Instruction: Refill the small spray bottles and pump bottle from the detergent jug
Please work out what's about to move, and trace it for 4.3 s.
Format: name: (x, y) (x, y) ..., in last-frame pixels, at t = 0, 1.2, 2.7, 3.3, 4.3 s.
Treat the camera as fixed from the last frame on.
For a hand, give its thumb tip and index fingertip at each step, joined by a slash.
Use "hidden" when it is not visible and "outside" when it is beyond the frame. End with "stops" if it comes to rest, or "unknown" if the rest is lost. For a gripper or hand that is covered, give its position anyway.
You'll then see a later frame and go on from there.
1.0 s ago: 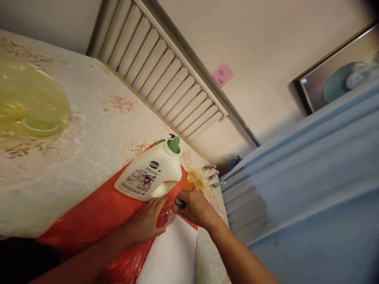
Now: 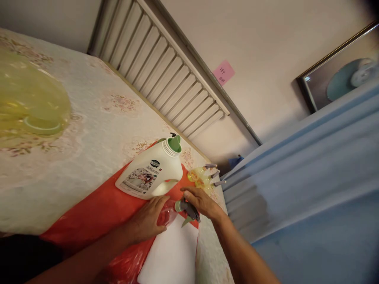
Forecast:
right hand: (183, 194)/(181, 194) (173, 209)/(178, 203) (175, 209)/(177, 201) (173, 209)/(177, 201) (179, 208)/(180, 201)

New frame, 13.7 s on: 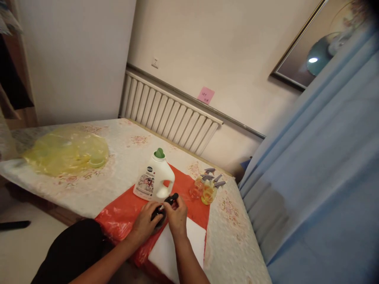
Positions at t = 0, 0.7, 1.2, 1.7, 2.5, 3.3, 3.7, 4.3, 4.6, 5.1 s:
black pump head with white tube: (172, 200) (200, 206) (198, 207) (197, 209) hidden hidden hidden hidden hidden hidden
white detergent jug with green spout: (155, 178) (155, 178) (155, 178) (155, 178) hidden (198, 218) (206, 239) (206, 243) (205, 242) (204, 238)
right hand: (166, 203)/(168, 198) (199, 202)/(199, 204) unknown

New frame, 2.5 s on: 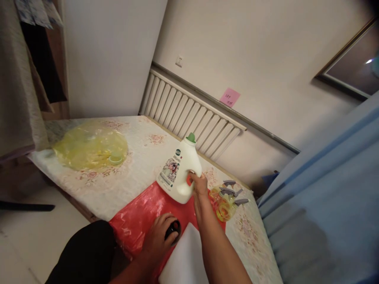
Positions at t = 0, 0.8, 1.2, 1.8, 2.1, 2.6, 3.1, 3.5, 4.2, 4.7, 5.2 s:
white detergent jug with green spout: hidden (231, 258) outside outside outside outside outside (237, 283) (237, 280) stops

